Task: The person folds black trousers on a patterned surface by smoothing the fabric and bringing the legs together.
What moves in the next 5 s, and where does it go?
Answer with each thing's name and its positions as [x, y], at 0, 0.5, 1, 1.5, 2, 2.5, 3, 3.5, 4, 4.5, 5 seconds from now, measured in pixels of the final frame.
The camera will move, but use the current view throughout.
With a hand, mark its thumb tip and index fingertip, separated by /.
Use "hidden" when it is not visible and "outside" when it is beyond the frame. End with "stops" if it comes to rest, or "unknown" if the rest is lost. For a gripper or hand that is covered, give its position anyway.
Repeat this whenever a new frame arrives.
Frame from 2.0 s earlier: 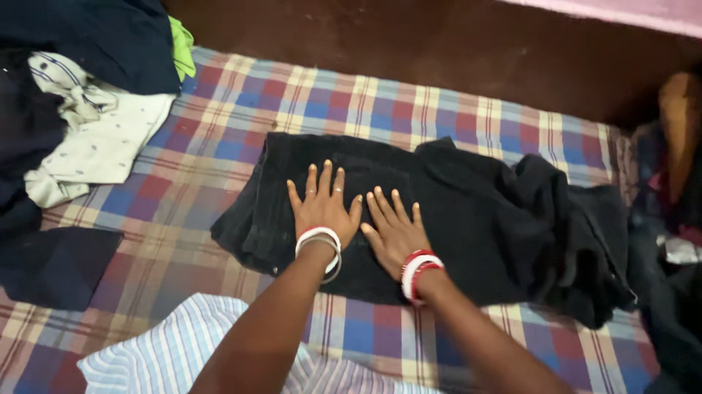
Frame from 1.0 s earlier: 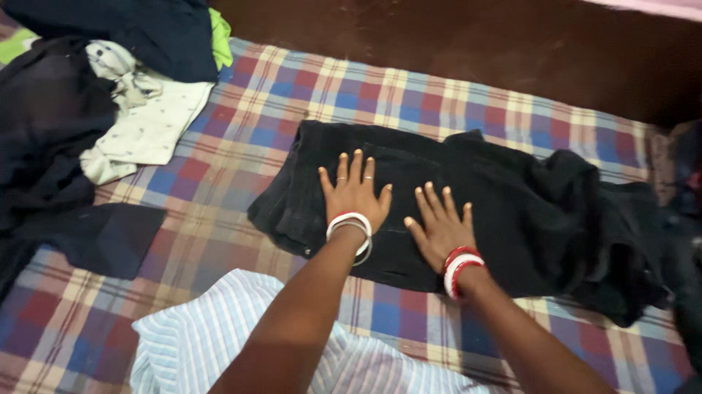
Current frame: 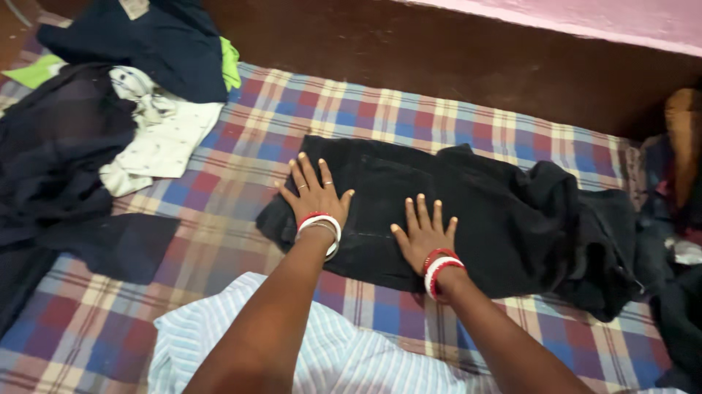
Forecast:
black trousers: [466, 222] [463, 229] [448, 252] [493, 248] [496, 232] [500, 229] [498, 226] [439, 227] [454, 231] [449, 233] [454, 226]
left hand: [350, 193]/[319, 160] [337, 198]/[312, 176] [332, 182]/[290, 147] [498, 200]/[479, 184] [417, 236]/[423, 208] [420, 217]/[416, 193] [396, 176]/[371, 177] [353, 197]/[336, 174] [449, 250]/[440, 218] [413, 283]/[431, 213] [410, 225]/[419, 201]
right hand: [393, 228]/[410, 199] [389, 242]/[405, 211] [336, 195]/[345, 178] [479, 212]/[475, 205] [439, 218]/[447, 195] [437, 202]/[453, 174] [437, 226]/[447, 191] [398, 213]/[404, 186] [526, 253]/[541, 224] [470, 245]/[478, 219] [428, 280]/[430, 242]

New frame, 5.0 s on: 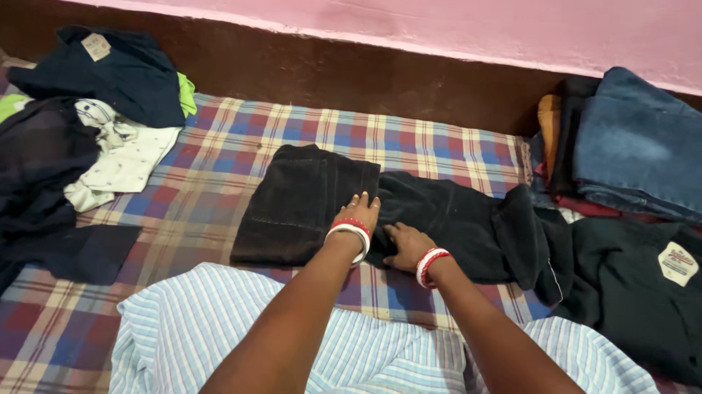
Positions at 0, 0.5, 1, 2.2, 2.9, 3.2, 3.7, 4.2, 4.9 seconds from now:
left hand: [367, 216]/[373, 196] [372, 262]/[377, 212] [413, 265]/[422, 228] [414, 243]/[426, 227] [399, 238]/[409, 225] [385, 236]/[384, 209] [399, 234]/[386, 206] [400, 230]/[388, 197] [398, 232]/[386, 198]
right hand: [387, 261]/[385, 229] [432, 255]/[410, 242] [446, 249]/[462, 237] [488, 216]/[473, 226] [466, 224]/[517, 218] [441, 227]/[446, 214] [461, 216]/[471, 212] [478, 207]/[485, 207] [463, 211]/[478, 193]

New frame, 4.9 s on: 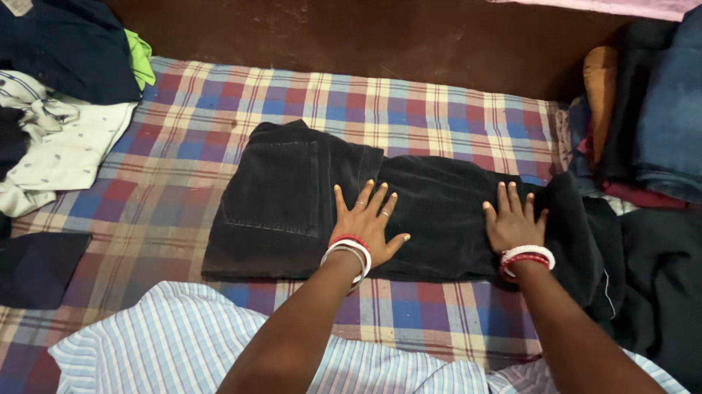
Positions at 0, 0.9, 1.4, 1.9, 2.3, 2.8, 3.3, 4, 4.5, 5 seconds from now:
black trousers: [417, 216] [417, 216] [417, 216] [417, 216] [414, 215] [386, 206] [389, 208] [360, 204] [358, 202] [352, 206]
left hand: [405, 236]/[391, 194] [395, 224]/[391, 186] [326, 191]/[309, 164] [290, 192]/[286, 172] [266, 183]/[265, 163] [281, 180]/[250, 162] [403, 232]/[385, 194] [430, 274]/[451, 241] [461, 271]/[486, 261] [459, 221]/[463, 207]
right hand: [483, 205]/[501, 181] [402, 200]/[423, 180] [329, 195]/[332, 169] [333, 194]/[339, 166] [350, 198]/[367, 166] [330, 194]/[345, 175] [482, 226]/[489, 197] [518, 239]/[522, 235] [512, 248]/[505, 234] [508, 228]/[499, 249]

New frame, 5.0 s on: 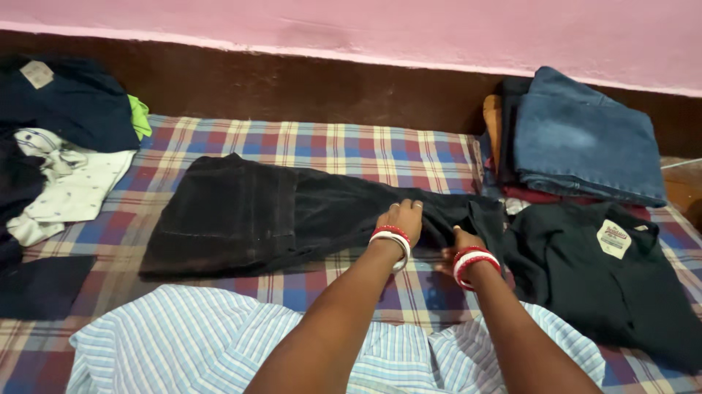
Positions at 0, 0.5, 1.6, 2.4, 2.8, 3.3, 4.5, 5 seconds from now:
black trousers: [327, 217] [330, 216] [323, 225] [327, 224] [324, 224] [291, 219] [299, 219] [306, 213]
left hand: [413, 218]/[416, 207] [415, 220]/[417, 210] [457, 192]/[446, 188] [441, 175]/[437, 159] [450, 144]/[448, 164] [349, 221]/[332, 221] [373, 170]/[355, 170] [375, 158]/[358, 158]
right hand: [454, 224]/[450, 244] [496, 185]/[503, 194] [470, 182]/[460, 179] [484, 167]/[482, 169] [460, 163]/[459, 169] [382, 208]/[375, 208] [409, 229]/[402, 231] [414, 240]/[417, 238]

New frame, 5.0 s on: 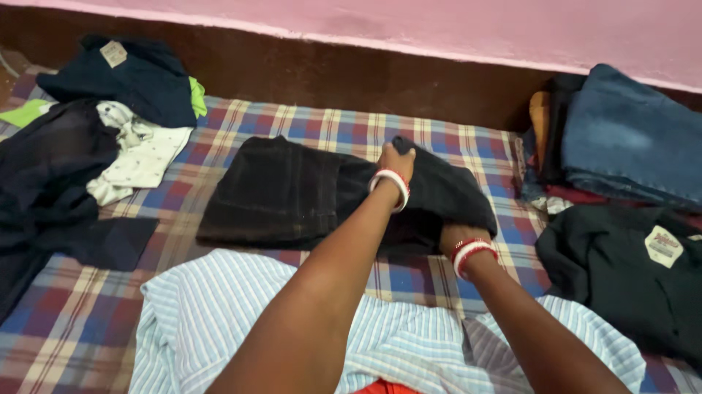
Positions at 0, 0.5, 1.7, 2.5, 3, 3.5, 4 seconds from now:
black trousers: [342, 200] [326, 208] [337, 197] [337, 197] [339, 195] [335, 199] [346, 176]
left hand: [412, 152]/[394, 151] [395, 186]/[366, 196] [407, 217]/[404, 191] [407, 210]/[403, 183] [386, 212]/[356, 194] [370, 205]/[347, 191] [400, 207]/[395, 180]
right hand: [445, 233]/[447, 232] [434, 229]/[435, 232] [427, 222]/[438, 199] [430, 224]/[444, 200] [428, 225]/[439, 200] [431, 224]/[436, 203] [421, 227]/[431, 204]

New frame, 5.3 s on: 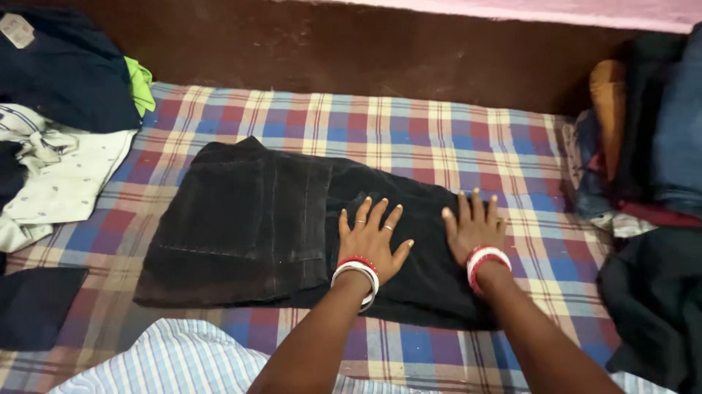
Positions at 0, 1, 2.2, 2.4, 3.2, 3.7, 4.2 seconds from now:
black trousers: [321, 232] [321, 232] [330, 226] [335, 216] stops
left hand: [410, 242]/[398, 204] [411, 231]/[401, 195] [418, 214]/[400, 182] [418, 226]/[405, 188] [412, 226]/[405, 188] [421, 229]/[409, 190] [420, 230]/[407, 190]
right hand: [448, 210]/[464, 192] [429, 202]/[460, 187] [490, 214]/[482, 177] [483, 221]/[479, 199] [408, 209]/[430, 179] [456, 215]/[476, 186] [463, 213]/[476, 181]

